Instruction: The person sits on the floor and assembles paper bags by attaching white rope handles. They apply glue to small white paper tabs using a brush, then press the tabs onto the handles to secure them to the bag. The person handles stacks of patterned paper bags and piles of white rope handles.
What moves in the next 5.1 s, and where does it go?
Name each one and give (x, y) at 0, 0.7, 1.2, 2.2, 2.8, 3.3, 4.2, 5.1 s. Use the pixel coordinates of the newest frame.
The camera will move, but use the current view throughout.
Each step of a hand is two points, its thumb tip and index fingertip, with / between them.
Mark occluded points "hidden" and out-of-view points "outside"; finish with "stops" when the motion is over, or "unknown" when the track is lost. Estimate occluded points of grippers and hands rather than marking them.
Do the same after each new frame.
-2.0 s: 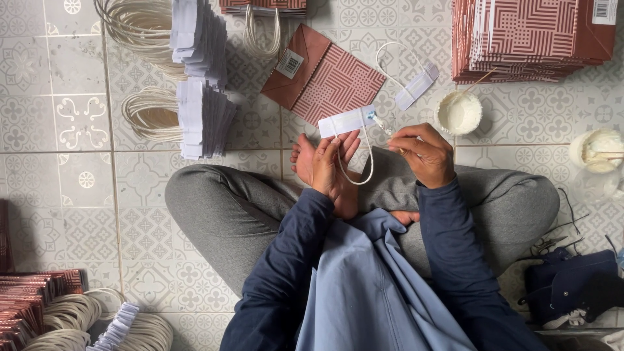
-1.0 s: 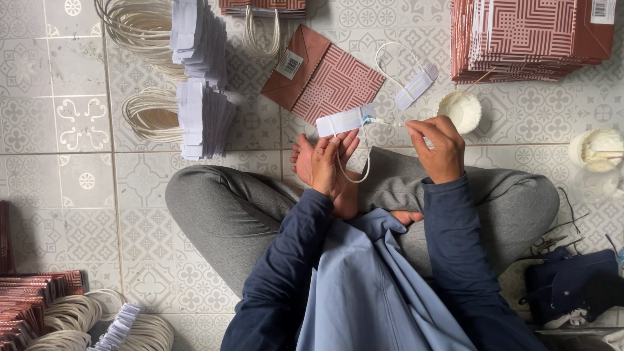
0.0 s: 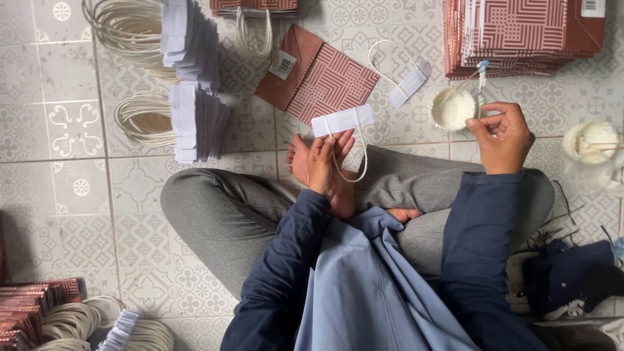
glue brush with blue tip: (481, 96) (462, 118) stops
white rope handle with paper tab: (345, 137) (346, 136) (365, 140) (375, 124) (381, 117) (432, 95) (372, 115) (366, 124)
left hand: (330, 139)/(316, 133) (334, 137)/(335, 133) (348, 141)/(351, 135) (373, 157)/(368, 139) (355, 140)/(361, 128) (348, 124)/(337, 94) (336, 117)/(335, 116) (338, 118)/(338, 117)
right hand: (469, 120)/(484, 111) (468, 125)/(474, 123) (408, 130)/(404, 127) (385, 129)/(389, 129) (392, 126)/(390, 124) (441, 103)/(442, 92) (392, 106)/(387, 103) (375, 113)/(368, 113)

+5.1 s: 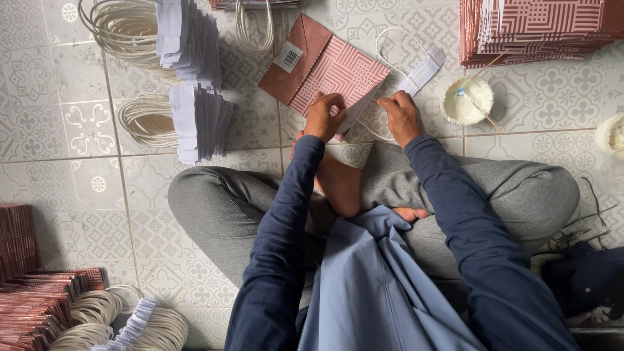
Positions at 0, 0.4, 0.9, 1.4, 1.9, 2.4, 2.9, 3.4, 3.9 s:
white rope handle with paper tab: (372, 117) (373, 117) (372, 118) (373, 117) (374, 119) (379, 121) (380, 119) (386, 119) (386, 119)
white rope handle with paper tab: (410, 64) (410, 64) (410, 64) (410, 64) (410, 64) (410, 64) (410, 64) (410, 64) (408, 25)
left hand: (344, 111)/(343, 110) (347, 114)/(346, 112) (347, 113)/(345, 111) (346, 114)/(346, 112) (352, 121)/(352, 117) (365, 108)/(362, 103) (375, 109)/(378, 83) stops
right hand: (384, 104)/(376, 103) (385, 105)/(378, 105) (386, 104)/(379, 104) (386, 104)/(380, 104) (386, 105)/(380, 106) (389, 107)/(385, 108) (384, 105)/(382, 99) (395, 91)/(393, 85) (410, 26)/(402, 20)

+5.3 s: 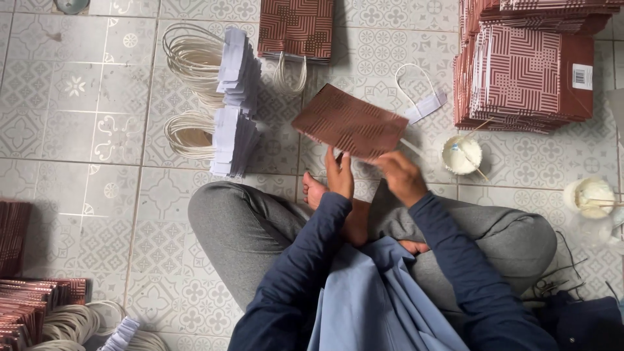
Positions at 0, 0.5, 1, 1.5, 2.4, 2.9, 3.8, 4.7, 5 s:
white rope handle with paper tab: (409, 146) (400, 156) (391, 166) (391, 166) (391, 166) (391, 166) (391, 166) (377, 152) (372, 152)
white rope handle with paper tab: (420, 97) (420, 97) (416, 91) (411, 126) (398, 141) (399, 148) (395, 146) (465, 149) (408, 170)
left hand: (345, 154)/(329, 145) (377, 147)/(380, 125) (388, 149)/(389, 125) (384, 145)/(386, 131) (373, 161)/(371, 158) (383, 169)/(373, 170) (374, 164)/(367, 167) (357, 155)/(363, 147) (356, 157)/(362, 147)
right hand: (377, 163)/(373, 162) (378, 168)/(377, 166) (419, 79)/(427, 66) (413, 105)/(413, 102) (409, 162)/(399, 161) (401, 155)/(400, 155) (403, 152)/(399, 154) (468, 153)/(465, 148) (410, 163)/(405, 159)

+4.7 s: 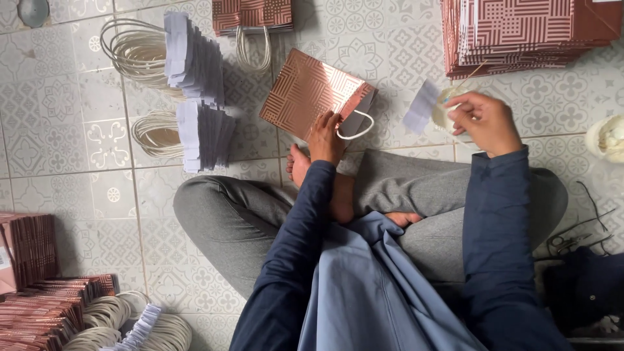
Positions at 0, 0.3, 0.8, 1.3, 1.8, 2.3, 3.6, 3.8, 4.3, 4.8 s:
white rope handle with paper tab: (354, 124) (350, 124) (350, 126) (358, 126) (368, 129) (371, 131) (373, 133) stops
white rope handle with paper tab: (436, 112) (378, 143) (370, 134) (369, 140) stops
left hand: (336, 129)/(340, 120) (336, 131)/(341, 120) (336, 136)/(340, 119) (338, 135)/(341, 116) (343, 136)/(343, 119) (348, 143)/(342, 118) stops
right hand: (450, 113)/(446, 107) (390, 132)/(384, 128) (383, 117)/(377, 111) (375, 124)/(370, 120) stops

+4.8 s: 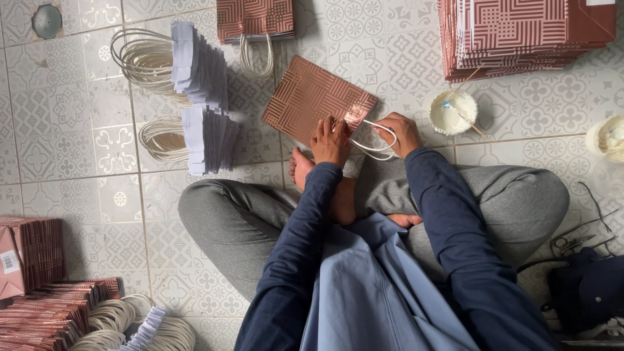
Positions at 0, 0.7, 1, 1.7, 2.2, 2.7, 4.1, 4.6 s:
left hand: (348, 146)/(343, 123) (347, 141)/(342, 123) (352, 145)/(344, 124) (347, 162)/(343, 147) (326, 147)/(326, 135) (350, 145)/(335, 121) (351, 158)/(340, 128) (353, 154)/(351, 133)
right hand: (376, 127)/(373, 124) (373, 121)/(365, 113) (338, 121)/(333, 104) (333, 123)/(326, 102) (317, 121)/(311, 101) (308, 135)/(292, 116) (307, 142)/(296, 117) (340, 86)/(337, 69)

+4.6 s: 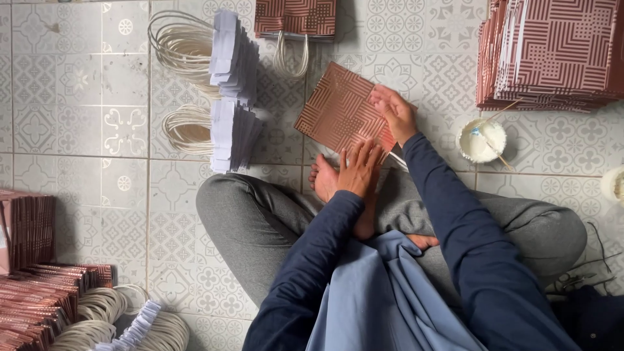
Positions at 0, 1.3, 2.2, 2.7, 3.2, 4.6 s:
white rope handle with paper tab: (396, 160) (396, 160) (396, 160) (396, 160) (420, 164) (300, 40)
white rope handle with paper tab: (402, 168) (402, 168) (402, 168) (402, 168) (422, 167) hidden
copper patterned paper bag: (351, 114) (351, 114) (351, 114) (352, 114) (376, 97) outside
left hand: (379, 169)/(379, 148) (375, 169)/(381, 147) (379, 169)/(382, 147) (375, 168)/(373, 149) (377, 160)/(339, 139) (280, 14)/(263, 7)
right hand: (380, 101)/(378, 83) (375, 136)/(384, 101) (377, 139)/(387, 100) (403, 115)/(408, 101) (431, 104)/(437, 94) (329, 14)/outside

